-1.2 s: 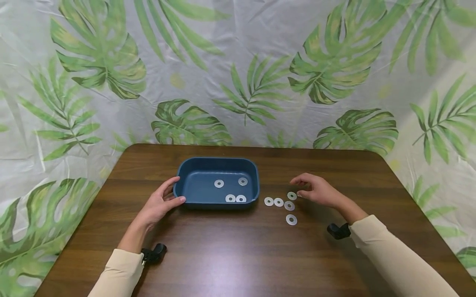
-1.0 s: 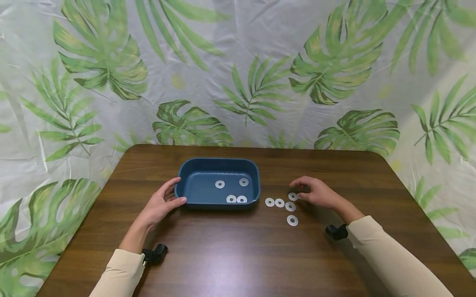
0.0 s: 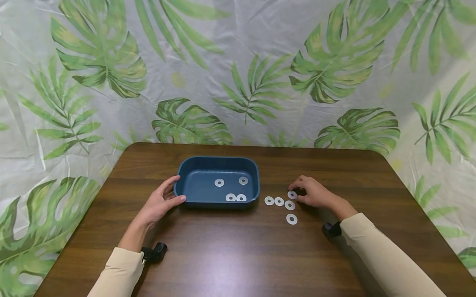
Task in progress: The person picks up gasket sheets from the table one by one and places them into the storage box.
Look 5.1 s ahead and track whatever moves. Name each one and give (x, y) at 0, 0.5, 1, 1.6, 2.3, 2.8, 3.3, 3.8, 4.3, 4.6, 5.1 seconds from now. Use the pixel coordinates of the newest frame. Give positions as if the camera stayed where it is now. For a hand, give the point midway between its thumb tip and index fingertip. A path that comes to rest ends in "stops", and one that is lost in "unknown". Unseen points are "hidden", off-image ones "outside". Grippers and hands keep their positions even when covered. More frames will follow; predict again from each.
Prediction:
silver ring gasket: (292, 195) (294, 194) (293, 194) (294, 195) (290, 181) (279, 171) (259, 165) (233, 167) (218, 176) (218, 177) (217, 195)
right hand: (294, 193) (295, 193) (294, 194) (295, 194) (292, 181) (281, 172) (260, 166) (235, 168) (220, 176) (219, 178) (230, 171)

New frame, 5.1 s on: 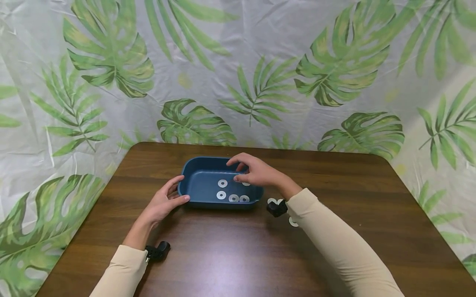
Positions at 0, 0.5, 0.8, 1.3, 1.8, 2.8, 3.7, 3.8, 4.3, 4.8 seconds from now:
silver ring gasket: (293, 207) (293, 207) (293, 207) (293, 207) (293, 207) (293, 206) (293, 206) (294, 206) (287, 192) (281, 179)
right hand: (235, 172) (278, 180) (292, 189) (291, 199) (294, 203) (294, 205) (295, 206) (294, 205) (289, 193) (283, 179)

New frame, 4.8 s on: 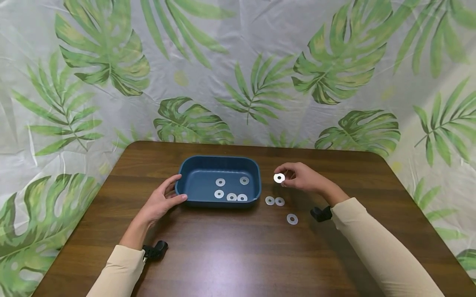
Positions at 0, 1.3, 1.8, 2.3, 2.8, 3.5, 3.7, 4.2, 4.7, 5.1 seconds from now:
silver ring gasket: (279, 177) (247, 162) (238, 167) (235, 188) stops
right hand: (281, 178) (249, 163) (240, 167) (239, 166) (260, 172) (291, 195) (292, 200) (294, 210) (293, 215) (294, 216)

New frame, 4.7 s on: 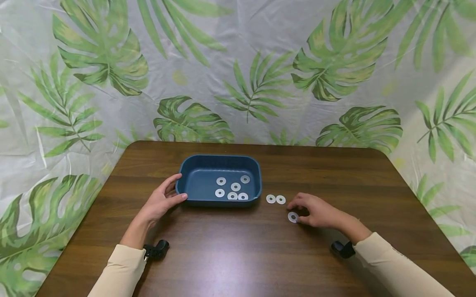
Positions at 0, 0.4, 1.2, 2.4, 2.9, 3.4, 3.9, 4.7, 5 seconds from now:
silver ring gasket: (293, 217) (292, 216) (292, 215) (292, 208) (289, 191) (278, 174) (259, 171) (245, 193) (245, 193)
right hand: (294, 213) (295, 215) (294, 213) (294, 208) (291, 191) (280, 175) (263, 171) (268, 168) (276, 169)

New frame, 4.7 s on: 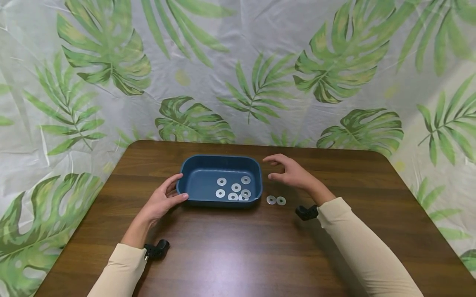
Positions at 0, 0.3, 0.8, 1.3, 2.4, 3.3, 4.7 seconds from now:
silver ring gasket: (281, 200) (281, 200) (281, 200) (281, 200) (282, 200) (281, 200) (265, 160)
right hand: (269, 169) (277, 170) (284, 173) (285, 190) (285, 199) (284, 201) (267, 162)

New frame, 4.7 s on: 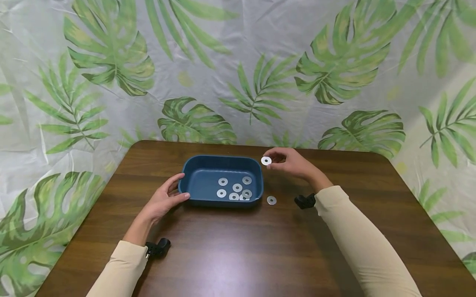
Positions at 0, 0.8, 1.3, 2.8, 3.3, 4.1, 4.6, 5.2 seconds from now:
silver ring gasket: (266, 161) (236, 158) (244, 176) stops
right hand: (268, 162) (239, 159) (241, 155) (279, 192) (274, 196) (273, 197) (273, 200) (274, 201)

